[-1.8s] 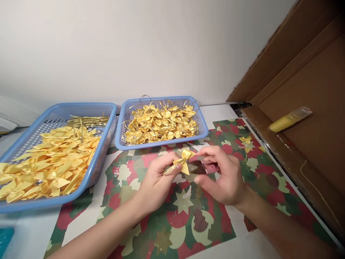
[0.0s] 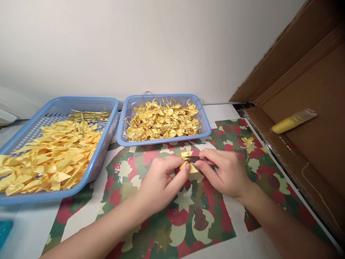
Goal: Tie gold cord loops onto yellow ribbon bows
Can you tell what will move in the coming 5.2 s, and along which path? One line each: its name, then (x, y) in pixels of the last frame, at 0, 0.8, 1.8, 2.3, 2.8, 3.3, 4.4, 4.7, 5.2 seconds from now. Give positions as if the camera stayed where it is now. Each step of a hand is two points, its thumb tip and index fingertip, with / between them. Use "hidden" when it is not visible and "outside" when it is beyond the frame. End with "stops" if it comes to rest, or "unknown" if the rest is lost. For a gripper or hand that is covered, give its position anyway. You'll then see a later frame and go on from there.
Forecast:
yellow ribbon bow with gold cord: (188, 162) (187, 162) (193, 165) (190, 163) (189, 162) (187, 161) (188, 160) (193, 160) (196, 158)
small red thread snips: (201, 160) (201, 160) (210, 154) (212, 160) (206, 160) (205, 160) (216, 155) (216, 152) (220, 156)
left hand: (189, 164)/(180, 182) (188, 163)/(178, 180) (194, 171)/(188, 172) (192, 170)/(195, 154) (193, 171)/(194, 151) (192, 168)/(193, 149) (192, 165)/(190, 153) (192, 166)/(184, 164) (196, 156)/(186, 155)
right hand: (197, 161)/(203, 166) (198, 158)/(203, 167) (194, 156)/(196, 164) (210, 162)/(210, 165) (199, 164)/(207, 161) (198, 163)/(205, 160) (209, 158)/(211, 158) (201, 154)/(199, 149) (204, 153)/(200, 159)

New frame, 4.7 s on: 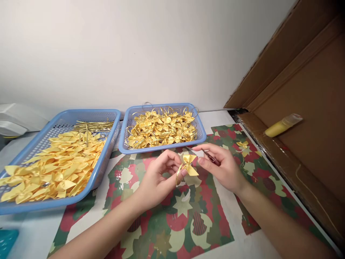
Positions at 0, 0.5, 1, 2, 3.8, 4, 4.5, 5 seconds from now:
small red thread snips: (209, 157) (213, 161) (188, 172) hidden hidden hidden hidden (211, 206)
left hand: (188, 170)/(180, 169) (190, 161)/(182, 160) (151, 122)/(154, 121) (134, 200)/(142, 193) (157, 203)/(151, 209) (152, 202)/(146, 207) (159, 205)/(157, 195) (147, 206)/(157, 187)
right hand: (196, 159)/(194, 154) (198, 158)/(196, 164) (183, 174)/(185, 170) (184, 176)/(186, 172) (170, 191)/(169, 178) (171, 190)/(170, 180) (169, 201)/(168, 192) (160, 218)/(166, 212)

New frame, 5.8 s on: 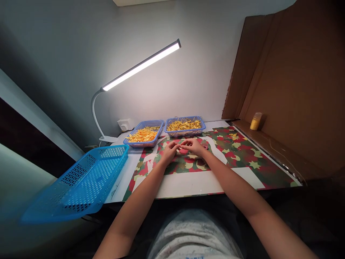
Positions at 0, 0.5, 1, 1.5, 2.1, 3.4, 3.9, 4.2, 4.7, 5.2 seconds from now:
left hand: (180, 146)/(179, 149) (180, 147)/(179, 149) (177, 147)/(178, 150) (177, 147)/(177, 151) (178, 142)/(174, 151) (177, 140)/(178, 143) (181, 146)/(182, 147) (185, 151)/(185, 154) (174, 139)/(177, 140) (184, 148)/(183, 151)

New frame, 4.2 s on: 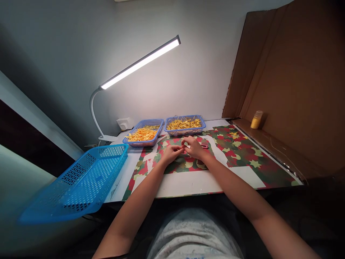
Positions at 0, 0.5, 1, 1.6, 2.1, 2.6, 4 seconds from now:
left hand: (185, 150)/(185, 153) (174, 138)/(177, 139) (184, 147)/(183, 150) (179, 146)/(179, 149) (178, 146)/(178, 150) stops

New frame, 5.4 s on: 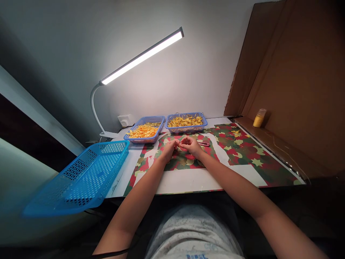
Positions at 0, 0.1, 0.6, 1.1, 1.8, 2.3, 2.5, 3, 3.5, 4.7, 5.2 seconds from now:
left hand: (178, 143)/(178, 146) (178, 143)/(178, 146) (179, 144)/(178, 147) (178, 143)/(177, 147) (177, 137)/(174, 142) (176, 135)/(173, 141) (177, 136)/(174, 142) (178, 137)/(175, 142) (178, 138)/(176, 139) (175, 138)/(174, 138) (184, 145)/(183, 145)
right hand: (179, 146)/(182, 143) (180, 145)/(182, 143) (180, 146)/(180, 145) (178, 146)/(179, 145) (181, 144)/(183, 144) (182, 153)/(183, 151) (184, 158)/(185, 155) (177, 149)/(176, 149) (175, 150)/(176, 152) (180, 144)/(181, 146) (182, 140)/(183, 142)

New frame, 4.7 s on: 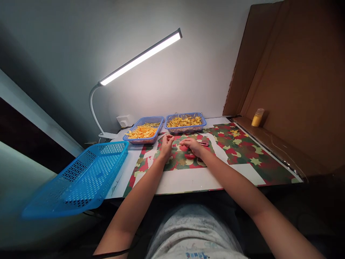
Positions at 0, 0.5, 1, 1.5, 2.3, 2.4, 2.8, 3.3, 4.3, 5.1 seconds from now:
left hand: (174, 138)/(173, 139) (183, 145)/(183, 145) (185, 147)/(185, 148) (182, 142)/(182, 147) (181, 141)/(180, 142) (180, 141)/(179, 142) (179, 140)/(178, 142) (178, 139)/(177, 141) (176, 140)/(176, 142) (182, 143)/(180, 150)

